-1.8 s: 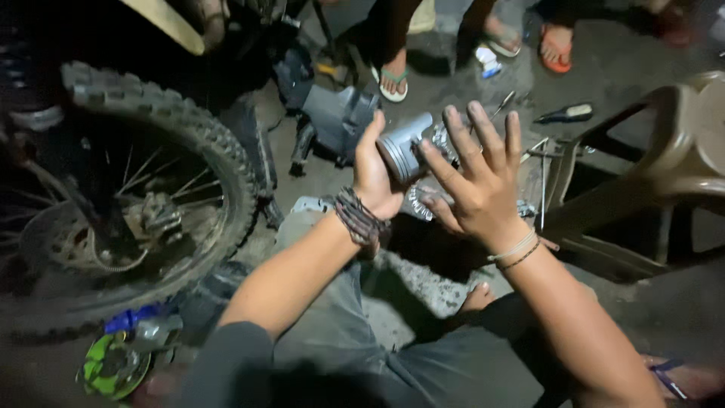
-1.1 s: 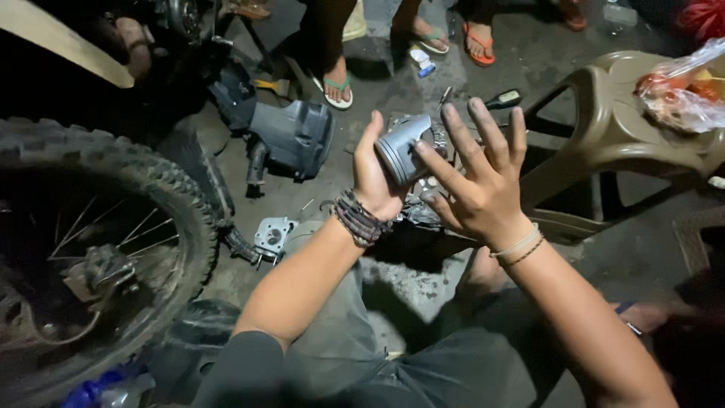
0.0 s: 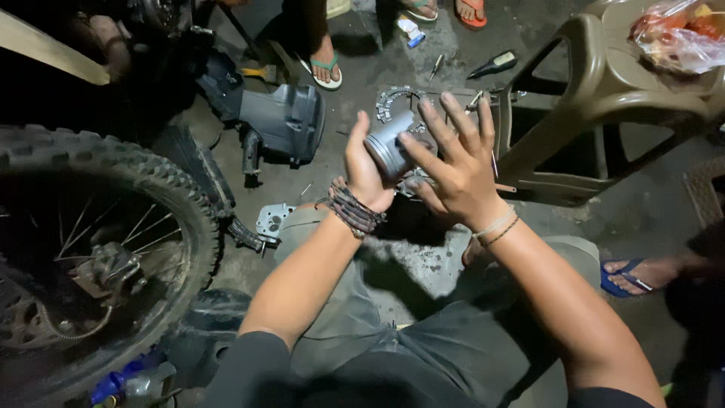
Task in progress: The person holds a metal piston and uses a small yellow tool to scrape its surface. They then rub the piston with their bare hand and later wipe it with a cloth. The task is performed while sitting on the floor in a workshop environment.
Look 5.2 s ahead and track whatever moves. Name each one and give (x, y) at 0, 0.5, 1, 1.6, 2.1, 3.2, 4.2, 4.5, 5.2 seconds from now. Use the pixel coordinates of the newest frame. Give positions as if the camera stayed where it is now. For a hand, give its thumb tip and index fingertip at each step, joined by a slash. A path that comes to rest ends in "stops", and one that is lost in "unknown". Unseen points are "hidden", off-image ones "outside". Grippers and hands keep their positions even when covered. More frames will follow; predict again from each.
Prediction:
silver metal piston: (394, 144) (393, 153) (380, 142) (381, 142) (386, 147) (378, 136) (380, 137) (389, 147) (386, 144)
left hand: (361, 107)/(404, 115) (359, 117)/(403, 129) (346, 108)/(388, 121) (346, 112)/(387, 124) (352, 110)/(394, 126) (346, 107)/(387, 115) (348, 111)/(392, 115) (356, 118)/(397, 128) (355, 110)/(393, 124)

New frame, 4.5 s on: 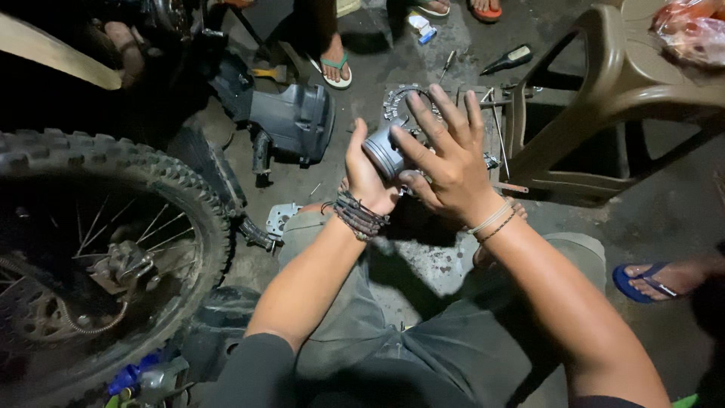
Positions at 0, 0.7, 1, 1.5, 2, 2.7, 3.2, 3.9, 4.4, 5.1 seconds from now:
silver metal piston: (391, 151) (386, 148) (371, 139) (384, 149) (389, 150) (378, 142) (381, 145) (368, 138) (374, 140) (377, 141)
left hand: (357, 122)/(399, 131) (355, 114)/(394, 127) (341, 111)/(377, 119) (354, 118)/(397, 125) (357, 113)/(397, 126) (341, 111)/(385, 120) (348, 117)/(387, 128) (336, 110)/(379, 111) (341, 115)/(389, 114) (343, 112)/(389, 112)
right hand: (397, 179)/(388, 128) (398, 186)/(388, 137) (392, 191)/(380, 144) (393, 186)/(385, 138) (398, 187)/(385, 134) (395, 193)/(380, 140) (393, 190)/(380, 139) (388, 189)/(377, 140) (390, 192)/(380, 139) (392, 190)/(381, 136)

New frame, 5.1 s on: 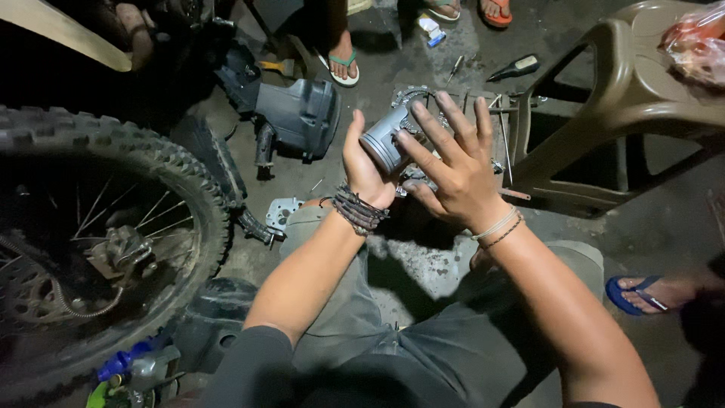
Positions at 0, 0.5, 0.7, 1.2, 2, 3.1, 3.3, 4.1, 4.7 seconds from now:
left hand: (356, 109)/(402, 112) (363, 114)/(404, 120) (349, 107)/(396, 111) (355, 114)/(390, 130) (362, 113)/(403, 128) (361, 110)/(405, 118) (354, 102)/(405, 110) (360, 109)/(400, 122) (352, 101)/(391, 111)
right hand: (403, 189)/(395, 135) (404, 185)/(397, 134) (400, 191)/(393, 139) (400, 185)/(393, 134) (403, 182)/(393, 127) (407, 181)/(397, 128) (401, 190)/(392, 140) (402, 186)/(396, 129) (395, 200)/(384, 145)

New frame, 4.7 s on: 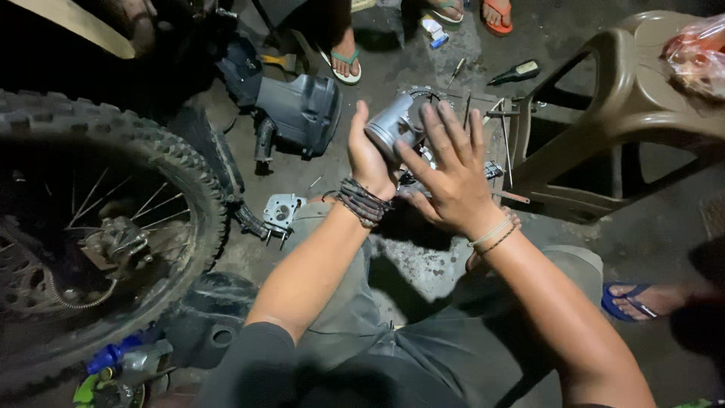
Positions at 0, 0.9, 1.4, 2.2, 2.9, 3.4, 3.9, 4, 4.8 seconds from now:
left hand: (361, 97)/(399, 109) (358, 108)/(391, 112) (366, 104)/(402, 111) (360, 104)/(398, 115) (378, 103)/(409, 112) (363, 108)/(411, 108) (372, 113)/(406, 119) (356, 102)/(402, 106) (374, 103)/(414, 109)
right hand: (402, 198)/(393, 143) (394, 200)/(382, 147) (392, 196)/(385, 143) (396, 200)/(385, 145) (396, 190)/(389, 135) (390, 194)/(381, 140) (392, 196)/(384, 140) (388, 200)/(379, 148) (391, 187)/(385, 135)

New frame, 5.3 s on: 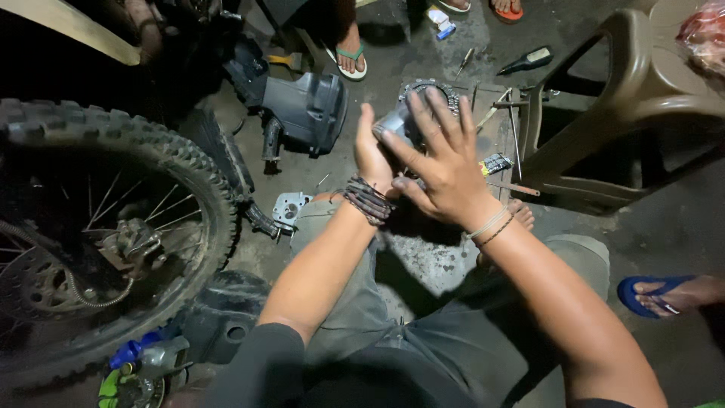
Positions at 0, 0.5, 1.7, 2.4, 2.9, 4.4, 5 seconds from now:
silver metal piston: (397, 127) (390, 125) (405, 133) (379, 120) (371, 119) (381, 127) (386, 124)
left hand: (367, 101)/(409, 105) (360, 96)/(407, 100) (379, 96)/(417, 107) (349, 95)/(388, 104) (342, 99)/(380, 106) (352, 101)/(384, 110) (357, 98)/(391, 102)
right hand: (389, 185)/(380, 135) (386, 185)/(375, 135) (395, 181)/(384, 130) (383, 196)/(370, 143) (380, 197)/(368, 147) (398, 180)/(388, 124) (397, 188)/(384, 126)

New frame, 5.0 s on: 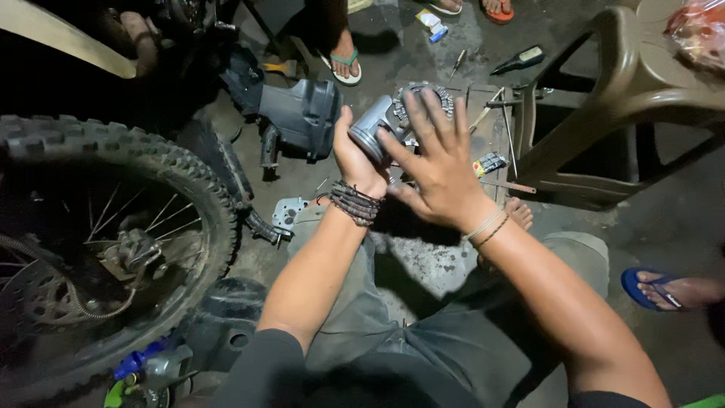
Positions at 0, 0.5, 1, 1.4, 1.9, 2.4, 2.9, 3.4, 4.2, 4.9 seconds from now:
silver metal piston: (375, 130) (360, 128) (373, 130) (371, 129) (374, 132) (379, 134) (373, 128) (389, 137) (377, 131) (377, 128)
left hand: (346, 106)/(380, 109) (329, 108)/(360, 117) (343, 110)/(384, 106) (343, 110)/(369, 113) (347, 112)/(375, 115) (346, 114)/(377, 117) (345, 110)/(373, 109) (363, 116)/(384, 122) (348, 114)/(376, 113) (342, 105)/(375, 113)
right hand: (387, 193)/(372, 133) (396, 192)/(384, 137) (386, 186)/(380, 127) (392, 183)/(383, 127) (393, 180)/(383, 126) (392, 175)/(383, 120) (392, 179)/(383, 121) (403, 170)/(390, 116) (395, 178)/(386, 123) (388, 182)/(381, 124)

